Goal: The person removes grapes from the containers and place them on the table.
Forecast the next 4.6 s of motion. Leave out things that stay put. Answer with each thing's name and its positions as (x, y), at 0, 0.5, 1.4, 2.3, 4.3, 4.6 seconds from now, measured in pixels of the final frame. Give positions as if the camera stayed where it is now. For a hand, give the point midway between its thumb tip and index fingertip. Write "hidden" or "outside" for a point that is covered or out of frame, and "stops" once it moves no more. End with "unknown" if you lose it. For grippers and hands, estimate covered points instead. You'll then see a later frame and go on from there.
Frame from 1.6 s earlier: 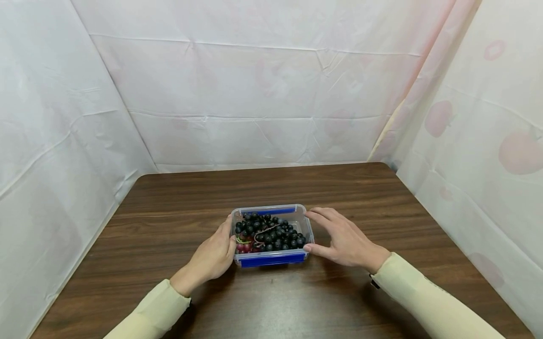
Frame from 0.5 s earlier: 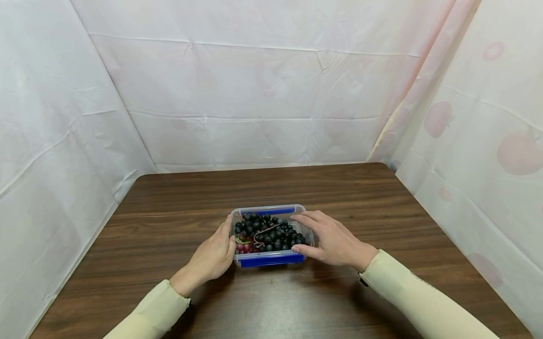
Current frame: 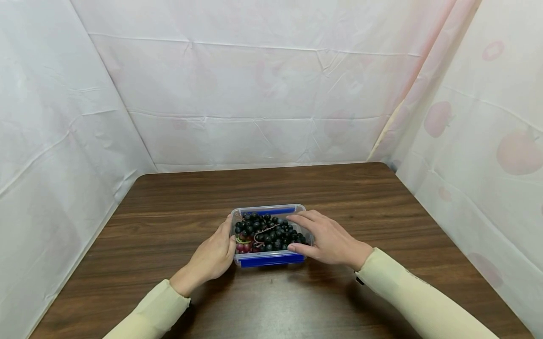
right hand: (287, 234) (282, 235) (276, 239) (273, 240) (266, 243) (265, 243)

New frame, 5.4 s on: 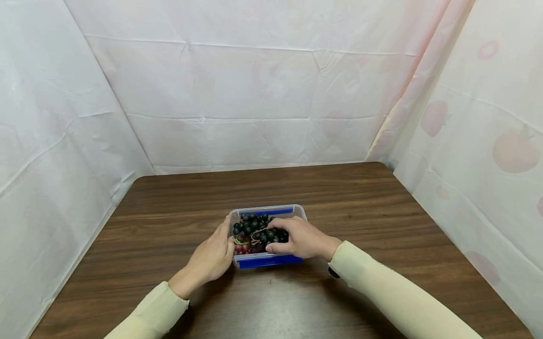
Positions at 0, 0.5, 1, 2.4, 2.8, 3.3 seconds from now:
bunch of black grapes: (277, 236) (276, 236) (277, 229) (284, 214) (287, 211) hidden
right hand: (264, 241) (263, 241) (263, 233) (272, 216) (276, 212) unknown

